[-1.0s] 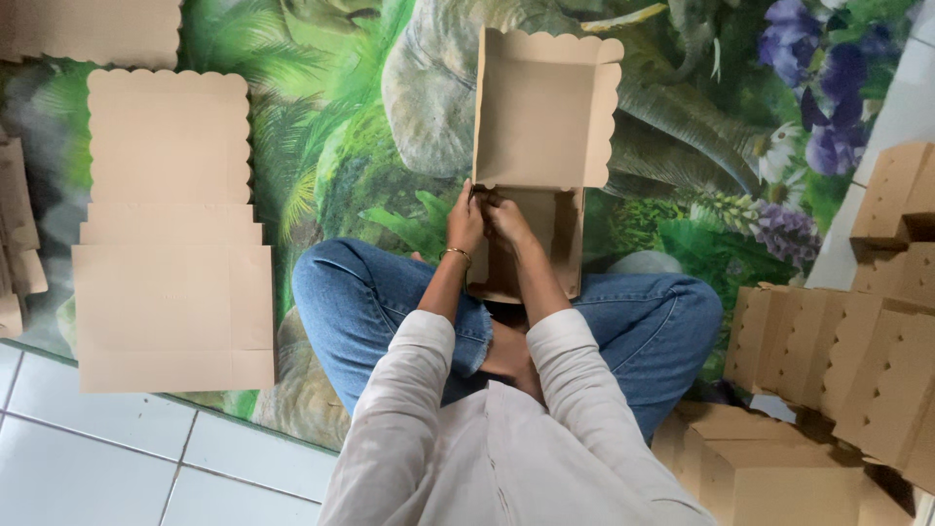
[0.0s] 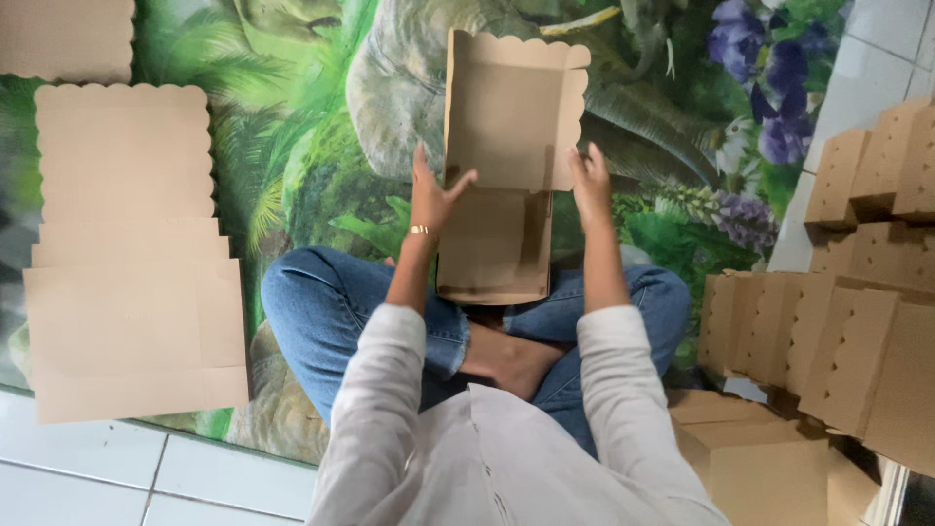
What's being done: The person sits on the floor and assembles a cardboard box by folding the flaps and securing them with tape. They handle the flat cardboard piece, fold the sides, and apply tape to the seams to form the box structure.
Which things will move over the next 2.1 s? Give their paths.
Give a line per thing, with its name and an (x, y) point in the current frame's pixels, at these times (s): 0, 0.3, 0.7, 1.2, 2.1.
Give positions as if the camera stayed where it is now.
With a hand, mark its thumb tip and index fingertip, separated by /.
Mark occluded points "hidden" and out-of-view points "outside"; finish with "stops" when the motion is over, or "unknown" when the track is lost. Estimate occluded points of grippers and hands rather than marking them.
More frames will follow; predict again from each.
brown cardboard box with scalloped lid: (501, 187) (500, 188) (501, 188) (498, 192) (493, 233)
left hand: (478, 177)/(417, 147) (431, 167)/(430, 143) (436, 169)/(440, 146) (461, 162)/(448, 142) (439, 189)/(446, 190)
right hand: (571, 152)/(594, 145) (559, 168)/(564, 149) (558, 168)/(562, 149) (542, 160)/(556, 149) (544, 186)/(540, 183)

